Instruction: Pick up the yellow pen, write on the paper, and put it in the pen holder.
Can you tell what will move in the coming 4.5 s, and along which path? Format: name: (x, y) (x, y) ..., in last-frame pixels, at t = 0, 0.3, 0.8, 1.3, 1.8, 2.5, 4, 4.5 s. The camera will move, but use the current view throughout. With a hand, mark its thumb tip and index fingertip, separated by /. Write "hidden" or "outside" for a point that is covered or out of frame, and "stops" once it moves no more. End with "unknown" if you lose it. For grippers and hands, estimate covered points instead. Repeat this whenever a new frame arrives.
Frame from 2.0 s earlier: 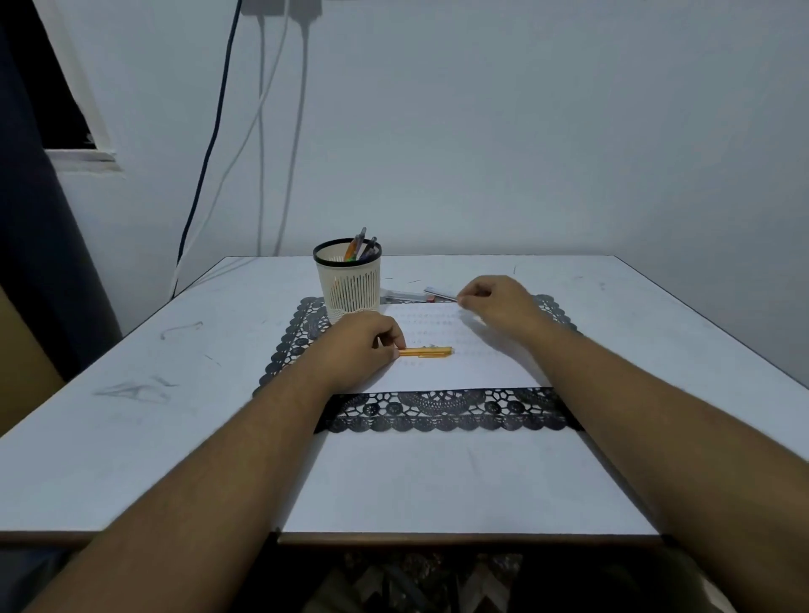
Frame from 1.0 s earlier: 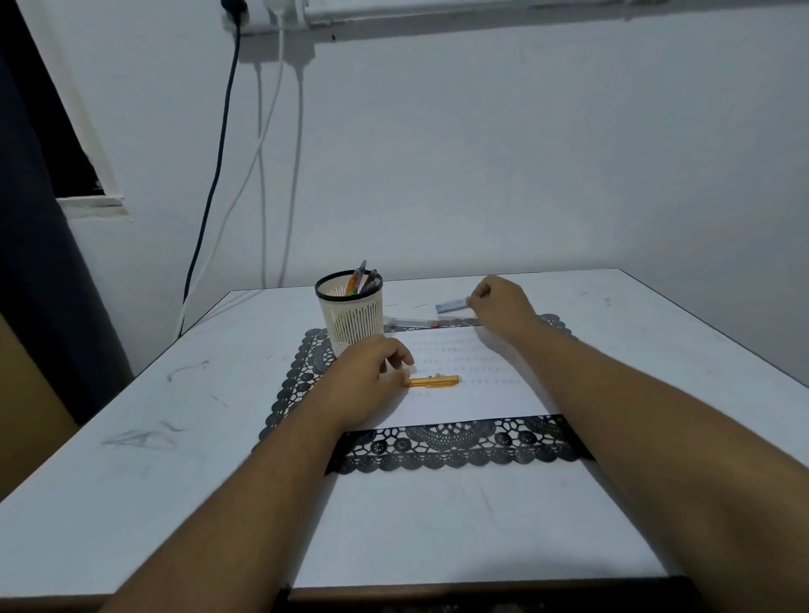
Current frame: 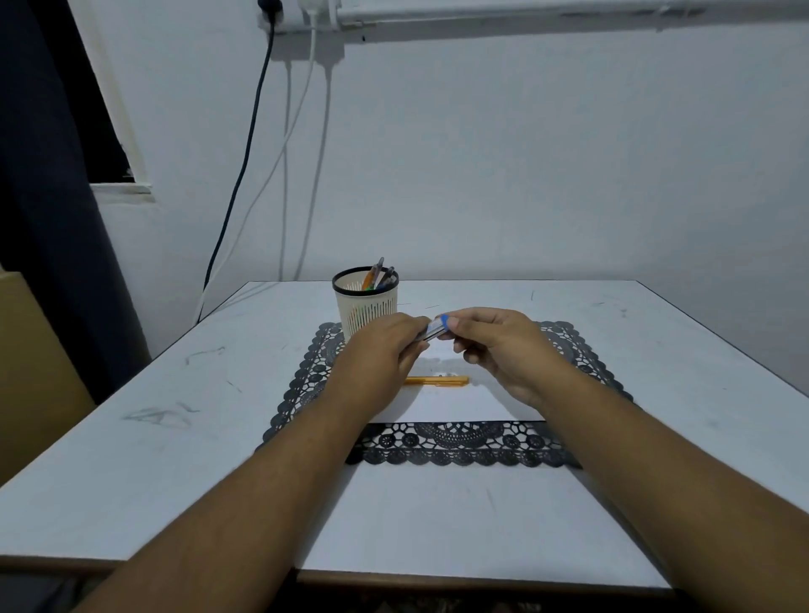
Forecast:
right hand: (448, 323)/(439, 324) (447, 322)/(441, 325) (446, 332)/(441, 332) (442, 335)/(438, 334) (455, 318)/(456, 322) (459, 309)/(458, 315) (457, 309)/(452, 304) (488, 282)/(487, 283)

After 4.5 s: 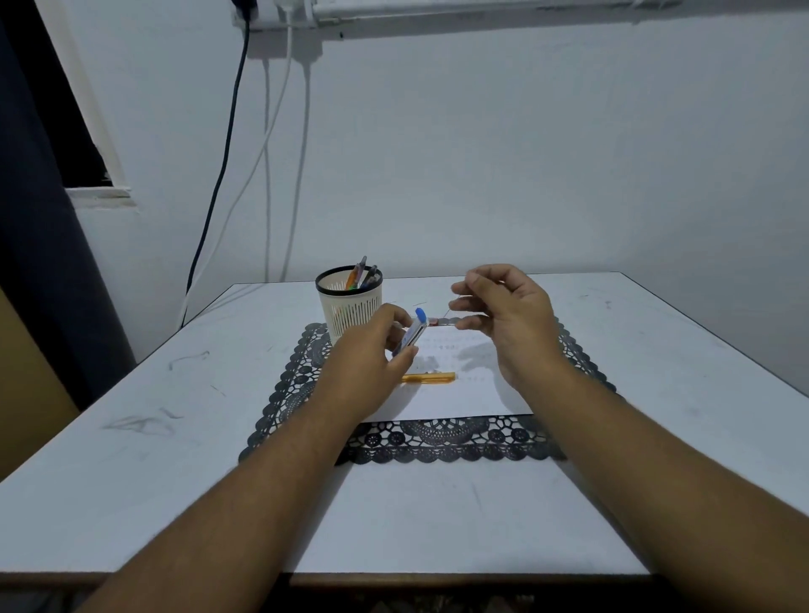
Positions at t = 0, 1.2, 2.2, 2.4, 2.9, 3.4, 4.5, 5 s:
yellow pen: (423, 378) (423, 378) (425, 372) (432, 349) (431, 339) (431, 337) (416, 333) (406, 337)
clear lead refill case with blue cap: (412, 331) (439, 308) (425, 321) stops
small clear pen cap: hidden hidden hidden (440, 387) (440, 387) (440, 387) (448, 406) hidden
left hand: (414, 347)/(410, 325) (413, 313)/(429, 302) (410, 370)/(413, 372) (412, 359)/(415, 360) (413, 353)/(418, 352) (414, 351)/(420, 349) (399, 348)/(401, 347) (388, 346)/(393, 346)
right hand: (470, 277)/(469, 278) (516, 287)/(514, 286) (481, 307)/(484, 302) (484, 296)/(485, 291) (483, 287)/(489, 281) (477, 290)/(484, 286) (446, 408)/(447, 406) (427, 368)/(431, 371)

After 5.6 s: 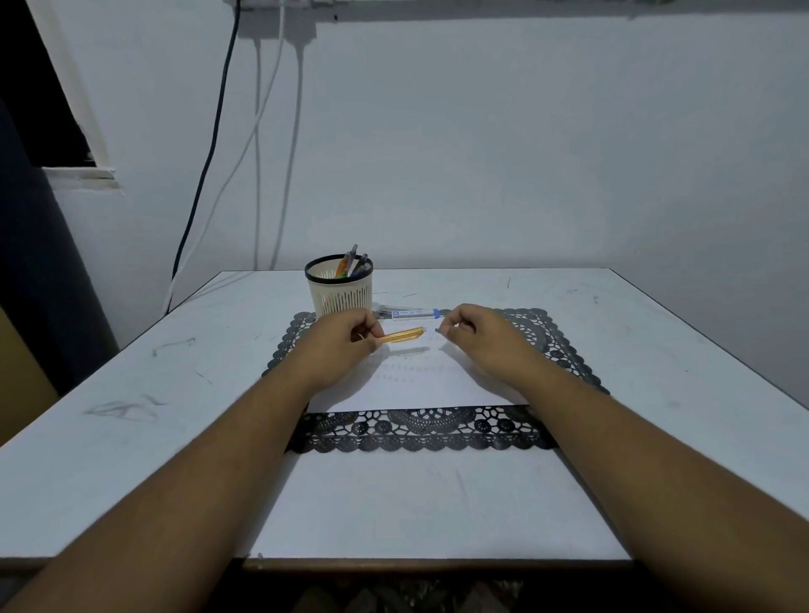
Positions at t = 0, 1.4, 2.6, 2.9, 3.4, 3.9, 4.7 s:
yellow pen: (397, 336) (408, 340) (411, 336) (410, 328) (413, 331) (408, 329) (414, 333)
left hand: (379, 339)/(382, 339) (386, 342)/(392, 344) (392, 339)/(396, 339) (390, 335)/(393, 333) (390, 339)/(395, 336) (385, 334)/(389, 334) (395, 338)/(399, 337)
right hand: (445, 324)/(446, 336) (442, 324)/(440, 336) (447, 316)/(451, 336) (443, 313)/(441, 325) (440, 316)/(443, 326) (472, 320)/(461, 313) (441, 322)/(443, 327)

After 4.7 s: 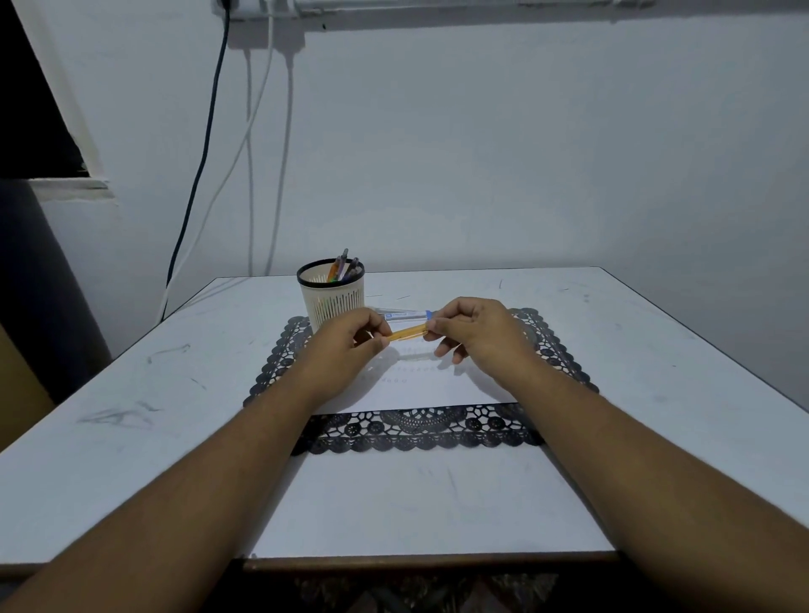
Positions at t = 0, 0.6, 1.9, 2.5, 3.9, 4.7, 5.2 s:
yellow pen: (404, 334) (430, 315) (450, 316) (450, 315) (453, 314) (452, 311) (453, 306)
left hand: (386, 339)/(390, 337) (412, 352)/(415, 349) (418, 354)/(414, 358) (418, 353)/(415, 357) (421, 355)/(415, 359) (418, 351)/(413, 357) (412, 342)/(410, 350)
right hand: (431, 322)/(433, 327) (444, 280)/(437, 281) (480, 275)/(482, 297) (483, 274)/(483, 296) (482, 274)/(485, 295) (486, 269)/(482, 293) (481, 270)/(473, 283)

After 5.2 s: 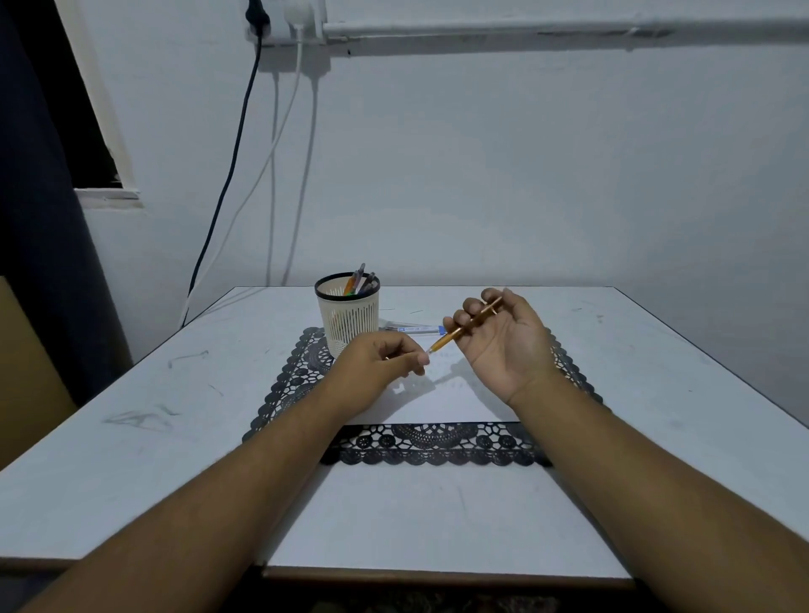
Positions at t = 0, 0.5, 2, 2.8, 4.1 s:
yellow pen: (466, 324) (465, 310) (463, 349) (471, 347) (514, 312)
left hand: (425, 358)/(423, 365) (412, 341)/(411, 352) (368, 362)/(348, 379) (370, 361)/(356, 378) (418, 369)/(416, 375)
right hand: (495, 289)/(487, 302) (466, 298)/(451, 310) (433, 388)/(438, 384) (439, 387)/(445, 381) (514, 290)/(505, 290)

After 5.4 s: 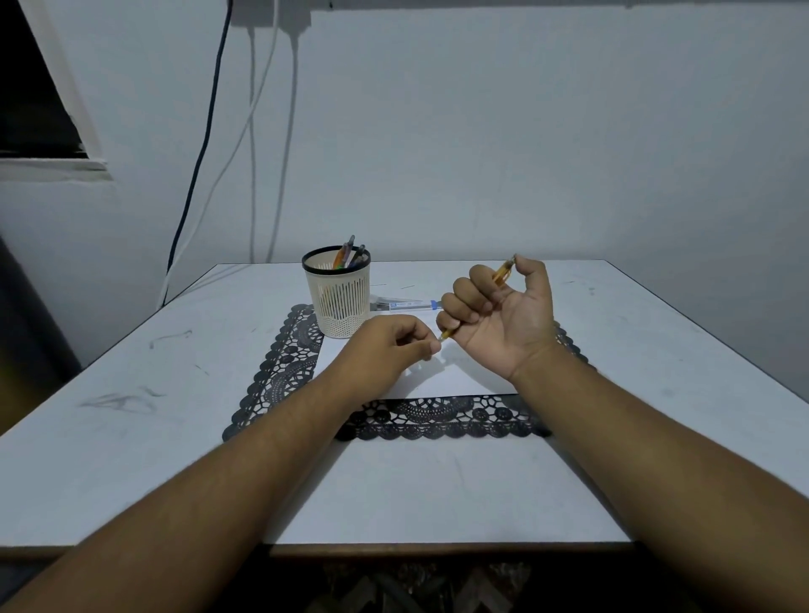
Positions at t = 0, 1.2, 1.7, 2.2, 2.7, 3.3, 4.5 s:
yellow pen: (479, 297) (481, 322) (472, 322) (469, 323) (470, 323) (473, 319) (478, 318)
left hand: (439, 343)/(434, 351) (370, 340)/(370, 354) (374, 344)/(373, 355) stops
right hand: (506, 261)/(499, 302) (441, 355)/(442, 347) (440, 361)/(443, 355) (438, 360)/(445, 354) (439, 362)/(446, 354) (442, 359)/(451, 350) (449, 357)/(462, 349)

